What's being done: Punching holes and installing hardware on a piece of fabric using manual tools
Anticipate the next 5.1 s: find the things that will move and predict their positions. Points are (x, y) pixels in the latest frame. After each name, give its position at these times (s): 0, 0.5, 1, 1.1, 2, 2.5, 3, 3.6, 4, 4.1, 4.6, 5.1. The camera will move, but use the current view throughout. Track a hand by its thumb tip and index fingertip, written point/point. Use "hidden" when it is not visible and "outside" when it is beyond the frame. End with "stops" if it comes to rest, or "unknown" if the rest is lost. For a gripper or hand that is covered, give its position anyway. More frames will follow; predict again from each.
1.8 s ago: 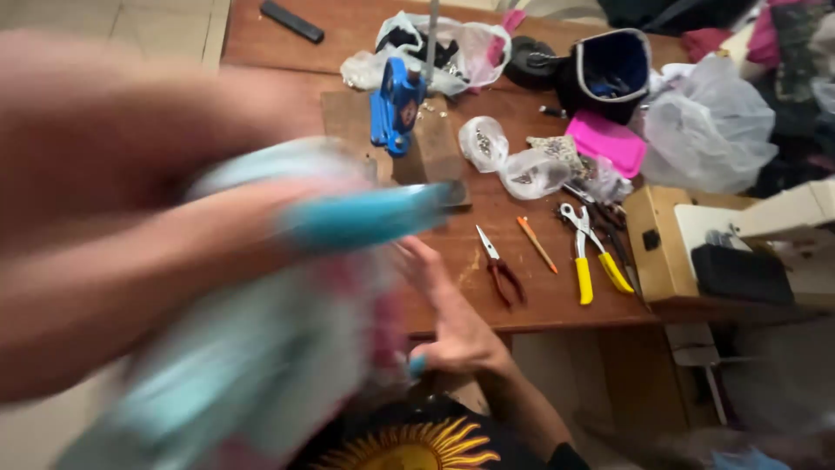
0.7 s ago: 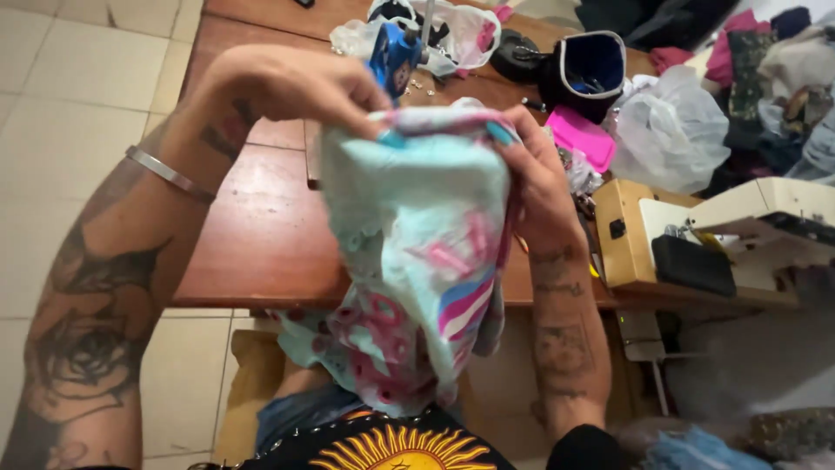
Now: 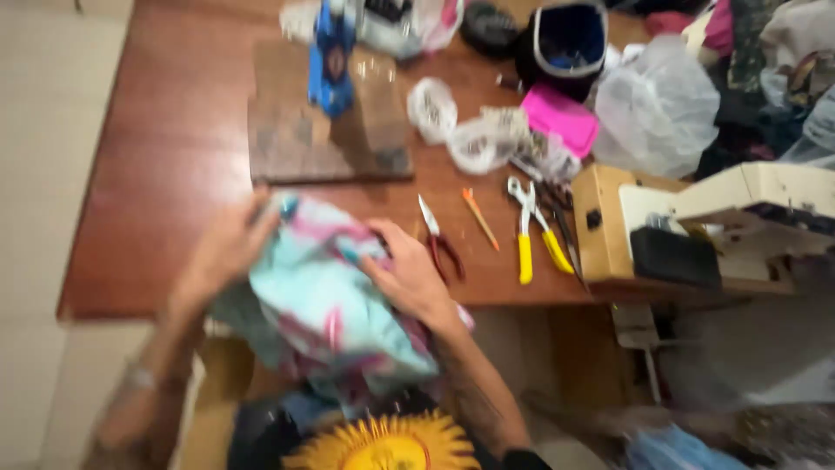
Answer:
turquoise and pink tie-dye garment: (333, 300) (340, 297) (334, 290) (332, 283) (356, 304) stops
red-handled needle-nose pliers: (437, 238) (437, 238) (437, 238) (437, 238) (437, 238) (437, 238) (444, 240) (468, 250) (456, 239) (453, 241) (441, 239) (401, 211)
small silver rivet: hidden hidden hidden hidden hidden hidden hidden hidden hidden hidden (361, 152) (336, 155)
left hand: (281, 217)/(282, 208) (301, 197)/(290, 196) (288, 158)/(294, 174) (289, 154)/(293, 169) (436, 150)/(443, 149) (482, 134)/(481, 122) (473, 132)/(475, 127) (399, 118)/(408, 110) (390, 119)/(389, 115) (392, 120)/(386, 114) (351, 125)/(358, 130) (330, 137)/(343, 137)
right hand: (362, 256)/(365, 229) (483, 139)/(486, 133) (464, 135)/(472, 142) (463, 132)/(471, 137) (461, 194)/(475, 194) (435, 217)/(477, 204) (439, 223)/(467, 231) (459, 230)/(472, 247) (448, 214)/(457, 234) (444, 217)/(455, 236) (425, 199)/(429, 208) (399, 184)/(402, 180)

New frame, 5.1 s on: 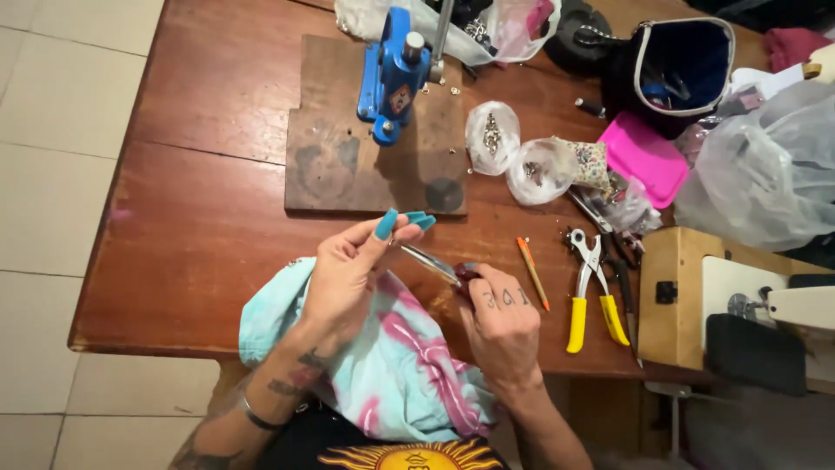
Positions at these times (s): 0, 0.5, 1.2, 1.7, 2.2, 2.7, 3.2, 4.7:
turquoise and pink tie-dye garment: (389, 363) (389, 363) (389, 363) (383, 357) (404, 389) (417, 401) (420, 429) (350, 362)
red-handled needle-nose pliers: (453, 273) (452, 266) (453, 273) (429, 234) (579, 212) (574, 197) (736, 227) hidden
small silver rivet: (393, 242) (392, 241) (393, 247) (406, 196) hidden hidden hidden hidden
left hand: (388, 223)/(404, 213) (395, 225)/(410, 213) (374, 219)/(389, 226) (330, 309)/(327, 297) outside/(368, 432) outside outside outside/(320, 457)
right hand: (464, 283)/(469, 280) (457, 271)/(470, 284) (458, 277)/(471, 283) (388, 252)/(393, 261) (536, 300)/(518, 315) (553, 379)/(543, 366) unknown

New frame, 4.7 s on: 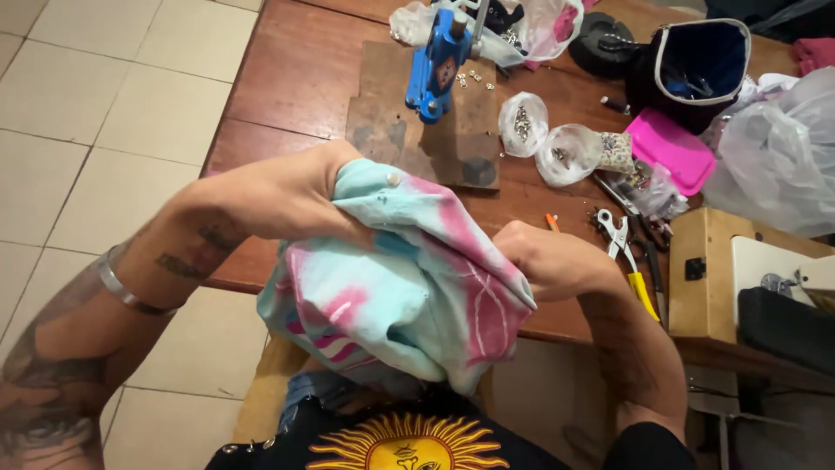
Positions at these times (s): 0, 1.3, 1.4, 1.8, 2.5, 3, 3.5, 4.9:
turquoise and pink tie-dye garment: (398, 281) (394, 273) (395, 273) (399, 272) (407, 272) (409, 274) (410, 276) (405, 312)
left hand: (379, 251)/(394, 246) (368, 255)/(370, 240) (369, 255)/(373, 238) (373, 244)/(377, 235) (377, 233)/(364, 227) (380, 236)/(358, 229) (386, 235)/(379, 236) (392, 329)/(388, 318)
right hand: (480, 294)/(500, 285) (485, 285)/(491, 289) (490, 285)/(491, 289) (493, 277)/(495, 282) (486, 285)/(487, 285) (487, 291)/(490, 290) (494, 283)/(501, 287) (505, 276)/(495, 281)

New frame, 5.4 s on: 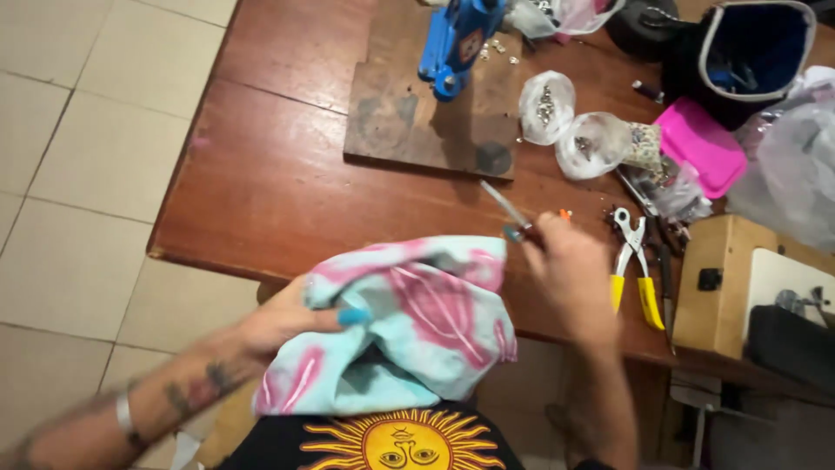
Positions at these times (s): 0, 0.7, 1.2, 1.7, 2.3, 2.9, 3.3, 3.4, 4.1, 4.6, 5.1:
turquoise and pink tie-dye garment: (398, 326) (419, 285) (396, 302) (404, 284) (420, 266) (419, 270) (425, 269) (425, 272) (424, 277) stops
red-handled needle-nose pliers: (522, 222) (516, 203) stops
left hand: (357, 321)/(369, 281) (425, 266)/(422, 240) (417, 273)/(419, 244) (409, 260)/(395, 243) (393, 221)/(392, 205) (399, 226)/(394, 202) (439, 229)/(441, 228) (440, 233)/(447, 224) (434, 231)/(402, 258) (440, 254)/(420, 260) (440, 254)/(409, 275)
right hand: (523, 252)/(534, 236) (501, 225)/(515, 214) (431, 258)/(420, 262) (470, 214)/(454, 221) (546, 112)/(550, 90) (560, 85)/(567, 91) (483, 199)/(474, 212) (473, 210)/(462, 223) (462, 210)/(456, 228) (458, 214)/(453, 231) (461, 224)/(452, 236)

